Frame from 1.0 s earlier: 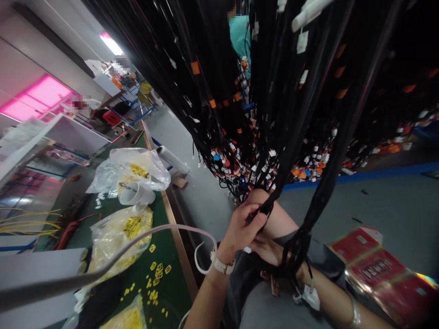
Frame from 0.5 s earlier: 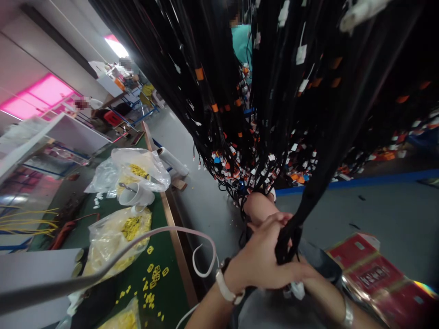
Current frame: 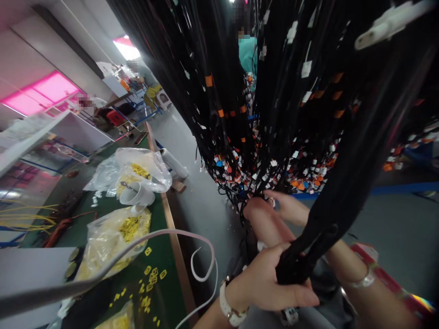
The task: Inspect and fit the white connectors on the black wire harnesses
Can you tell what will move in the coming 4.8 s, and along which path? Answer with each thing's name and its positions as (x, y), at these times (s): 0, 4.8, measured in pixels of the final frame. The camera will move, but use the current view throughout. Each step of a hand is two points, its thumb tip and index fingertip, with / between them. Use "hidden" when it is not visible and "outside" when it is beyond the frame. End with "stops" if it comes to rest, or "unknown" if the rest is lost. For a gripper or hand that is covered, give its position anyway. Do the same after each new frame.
bundle of black wire harnesses: (302, 258) (291, 258)
left hand: (334, 321)/(313, 268) (210, 249)/(210, 231)
right hand: (267, 189)/(266, 178) (221, 214)/(225, 216)

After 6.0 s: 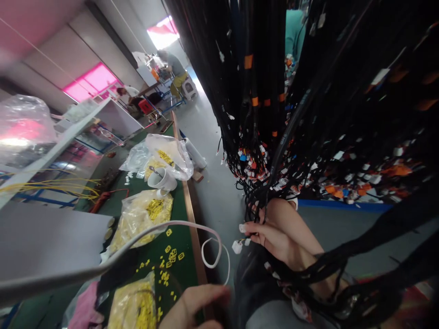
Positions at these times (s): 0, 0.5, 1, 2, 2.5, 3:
bundle of black wire harnesses: (333, 283) (331, 283) (332, 285) (334, 285) (343, 290) (342, 289)
left hand: (218, 314)/(218, 278) (178, 287)/(175, 285) (179, 298)/(173, 303) (219, 299)/(222, 306) (247, 237)/(247, 237) (249, 233)/(247, 235)
right hand: (243, 229)/(244, 214) (245, 223)/(248, 221) (246, 219)/(249, 218) (247, 221)/(250, 219) (253, 228)/(253, 223) (252, 230)/(255, 222)

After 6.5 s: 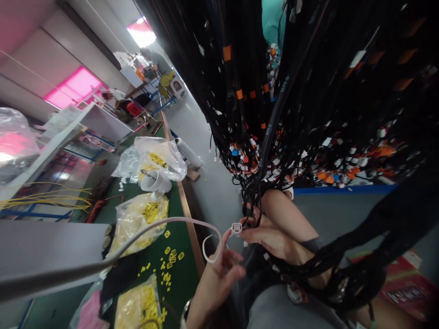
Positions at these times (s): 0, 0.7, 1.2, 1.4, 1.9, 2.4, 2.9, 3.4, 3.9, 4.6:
yellow plastic connector clip: hidden (182, 254) (182, 266) (224, 314) (233, 270) (238, 242) stops
left hand: (242, 272)/(236, 240) (178, 258)/(181, 254) (188, 270)/(179, 274) outside/(216, 317) (236, 244)/(236, 240) (236, 245)/(240, 243) (238, 246)/(233, 234) (241, 247)/(241, 236) (238, 247)/(238, 238) (237, 245)/(236, 248)

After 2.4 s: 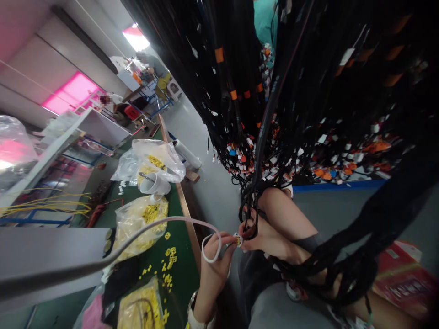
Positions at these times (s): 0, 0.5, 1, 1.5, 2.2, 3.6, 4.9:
left hand: (235, 244)/(239, 241) (237, 245)/(232, 233) (240, 246)/(240, 235) (237, 246)/(237, 237) (236, 244)/(235, 247) (238, 238)/(239, 233) (224, 232)/(230, 219)
right hand: (242, 247)/(240, 211) (242, 251)/(238, 212) (242, 249)/(237, 214) (242, 248)/(239, 213) (242, 246)/(240, 212) (240, 248)/(239, 213) (239, 228)/(238, 216)

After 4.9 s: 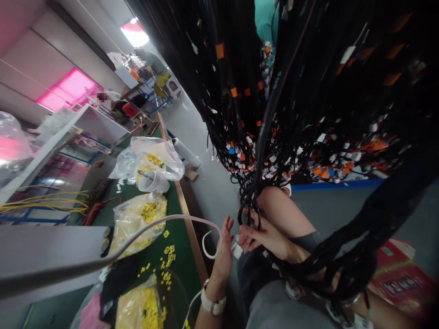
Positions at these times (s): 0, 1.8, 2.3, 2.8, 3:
bundle of black wire harnesses: (333, 263) hidden (338, 220) (359, 226) (344, 217)
black wire harness with white connectors: (252, 207) (284, 205) (310, 218) (332, 217) (324, 212)
black wire harness with white connectors: hidden hidden hidden (252, 158) (238, 161)
left hand: (224, 230)/(229, 217) (301, 238)/(302, 215) (333, 254)/(316, 208) (358, 299)/(339, 228) (350, 284)/(330, 223)

